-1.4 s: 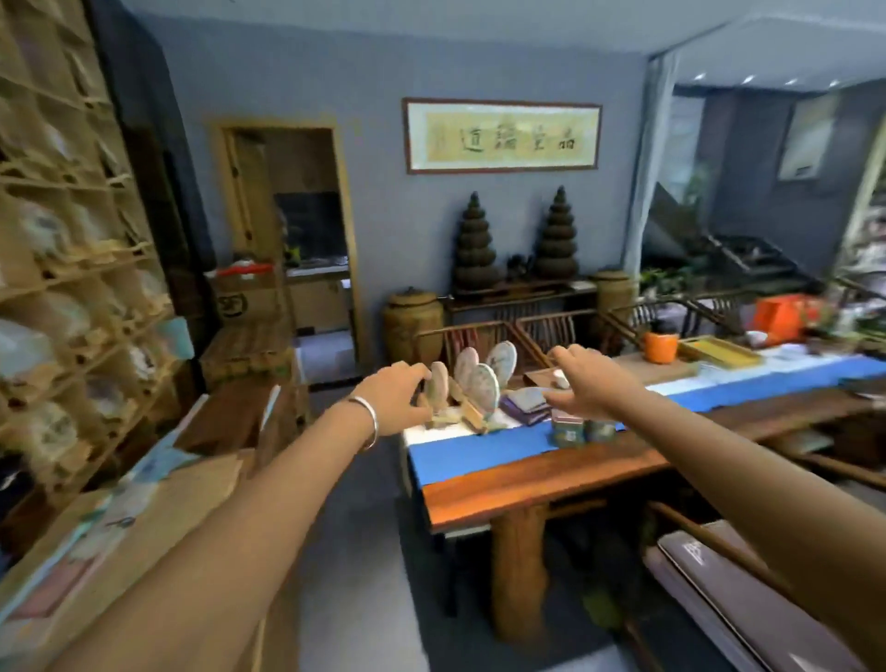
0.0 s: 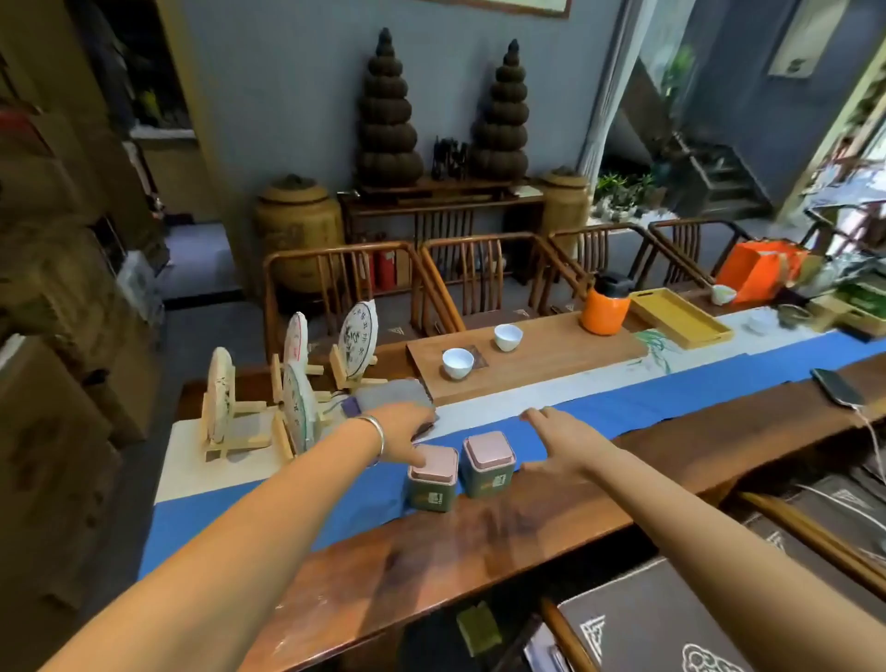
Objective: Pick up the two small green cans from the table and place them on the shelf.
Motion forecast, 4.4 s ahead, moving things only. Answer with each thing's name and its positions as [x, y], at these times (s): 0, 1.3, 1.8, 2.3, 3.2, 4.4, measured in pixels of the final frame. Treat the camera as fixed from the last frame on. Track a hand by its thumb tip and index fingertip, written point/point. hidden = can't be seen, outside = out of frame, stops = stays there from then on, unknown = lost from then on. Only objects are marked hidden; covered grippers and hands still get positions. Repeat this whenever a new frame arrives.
small green tea can with pink lid: [432, 479] [433, 475] [280, 570] outside hidden hidden
small green tea can with pink lid: [487, 464] [473, 462] [359, 520] outside hidden hidden
left hand: [429, 457]/[431, 419] [445, 483]/[428, 445] [301, 574]/[259, 532] outside unknown
right hand: [517, 461]/[523, 413] [480, 467]/[470, 431] [366, 530]/[343, 487] outside unknown

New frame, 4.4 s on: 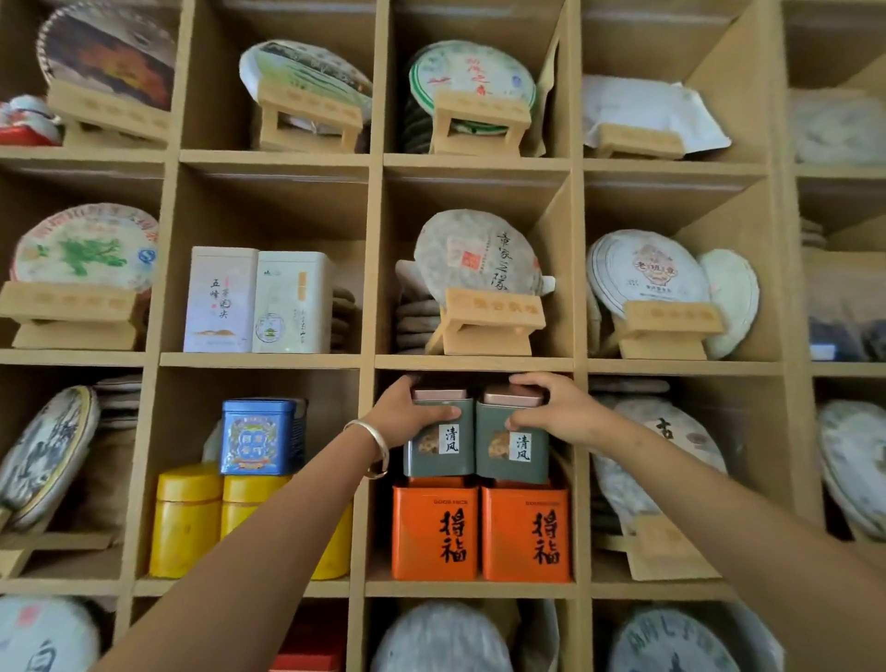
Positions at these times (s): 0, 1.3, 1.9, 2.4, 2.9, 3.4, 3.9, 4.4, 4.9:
left hand: [461, 414]/[435, 387] [459, 416]/[461, 387] [458, 416]/[464, 390] [457, 416]/[462, 390] [457, 416]/[461, 388] [459, 417]/[462, 391] [453, 412]/[463, 391] [457, 418]/[465, 392] [449, 417]/[455, 387]
right hand: [505, 427]/[507, 380] [501, 437]/[495, 390] [500, 450]/[497, 387] [504, 449]/[498, 386] [503, 451]/[499, 381] [503, 448]/[500, 385] [504, 449]/[500, 386] [504, 449]/[501, 384] [506, 440]/[506, 377]

